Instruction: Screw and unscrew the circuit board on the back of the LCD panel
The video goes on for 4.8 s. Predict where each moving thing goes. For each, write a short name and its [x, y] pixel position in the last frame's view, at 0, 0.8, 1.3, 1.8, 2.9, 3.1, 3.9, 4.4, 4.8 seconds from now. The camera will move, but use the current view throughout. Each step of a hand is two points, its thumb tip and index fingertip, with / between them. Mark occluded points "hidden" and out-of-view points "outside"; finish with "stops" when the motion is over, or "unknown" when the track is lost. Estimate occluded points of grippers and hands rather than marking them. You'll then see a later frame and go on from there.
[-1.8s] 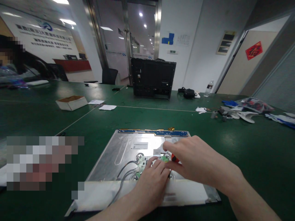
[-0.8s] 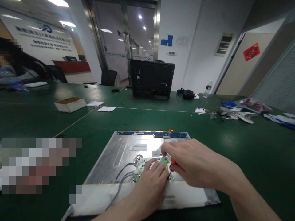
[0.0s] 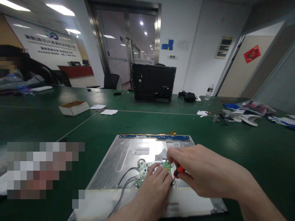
red-handled screwdriver: [179, 171] [177, 169] [178, 168] [178, 167] [176, 172] [177, 168] [176, 164] stops
left hand: [167, 189]/[173, 184] [167, 190]/[175, 183] [167, 188]/[173, 184] [166, 188]/[174, 184] [166, 188]/[173, 183] [167, 187]/[174, 183] [168, 185]/[174, 180] [168, 184]/[172, 182] [167, 183]/[173, 182]
right hand: [180, 174]/[175, 168] [172, 175]/[172, 166] [175, 172]/[172, 163] [174, 171]/[170, 161] [170, 161]/[173, 158] [174, 171]/[170, 161] [171, 165]/[171, 159] [172, 167]/[171, 159] [172, 169]/[170, 159]

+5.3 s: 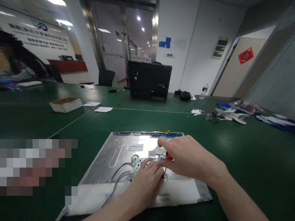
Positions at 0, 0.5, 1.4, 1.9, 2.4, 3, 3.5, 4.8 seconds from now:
right hand: [160, 160]/[163, 151] [158, 158]/[163, 151] [158, 160]/[165, 152] [160, 159]/[165, 150] [161, 162]/[164, 152] [165, 160]/[165, 155] [169, 165]/[166, 161] [166, 164]/[167, 164]

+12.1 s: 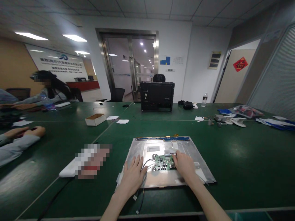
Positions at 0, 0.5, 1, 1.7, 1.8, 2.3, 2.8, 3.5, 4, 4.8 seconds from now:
red-handled screwdriver: hidden hidden hidden [238, 156] [238, 156] [236, 151] [222, 145] [241, 156] [239, 157] hidden
silver LCD panel: [164, 160] [183, 158] [202, 154] [216, 150] [216, 149] [215, 150] [223, 149] [229, 150] [228, 149] [244, 145]
green circuit board with cables: [165, 162] [183, 161] [205, 157] [219, 152] [219, 151] [219, 151] [227, 151] [234, 152] [234, 150] [252, 146]
left hand: [145, 166]/[144, 158] [164, 166]/[162, 157] [192, 163]/[184, 153] [209, 157]/[198, 148] [208, 156]/[198, 148] [194, 157]/[185, 147] [208, 156]/[196, 147] [221, 176]/[206, 151] [221, 175]/[207, 153] [215, 184]/[210, 179]
right hand: [173, 156]/[176, 157] [191, 152]/[193, 154] [212, 149]/[211, 152] [231, 153]/[229, 155] [232, 155]/[230, 157] [233, 149]/[230, 150] [218, 146]/[218, 147] [231, 156]/[228, 153] [231, 155]/[231, 158] [224, 150]/[225, 153]

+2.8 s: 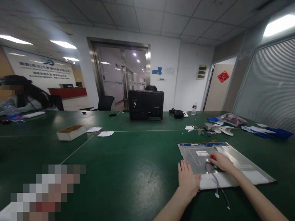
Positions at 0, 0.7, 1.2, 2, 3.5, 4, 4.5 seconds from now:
red-handled screwdriver: [214, 158] [233, 170] [231, 171] hidden hidden hidden outside
silver LCD panel: [215, 163] [220, 164] [220, 163] [235, 157] [200, 178] [163, 191] [153, 193]
green circuit board with cables: [218, 165] [226, 166] [225, 163] [242, 158] [204, 181] [165, 197] [152, 199]
left hand: [200, 173]/[187, 161] [214, 199]/[197, 166] [214, 197]/[199, 168] [209, 209]/[204, 201] unknown
right hand: [210, 159]/[210, 160] [224, 170]/[220, 166] [223, 169]/[224, 173] [216, 164]/[217, 167] [163, 205]/[160, 192] unknown

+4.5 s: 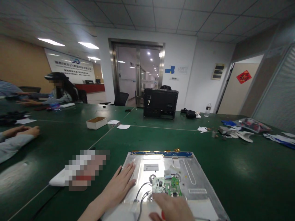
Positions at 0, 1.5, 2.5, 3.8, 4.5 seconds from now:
red-handled screwdriver: [163, 215] [179, 174] [181, 173] [164, 164] hidden
silver LCD panel: [166, 184] [158, 182] stops
green circuit board with cables: [166, 188] [159, 188] stops
left hand: [135, 181]/[137, 167] [136, 191]/[141, 193] [146, 165]/[147, 167] [144, 168]/[147, 168] [143, 167]/[143, 169]
right hand: outside/[148, 204] [176, 176]/[175, 177] [179, 174]/[177, 176] [160, 168]/[159, 166] [177, 193]/[167, 188]

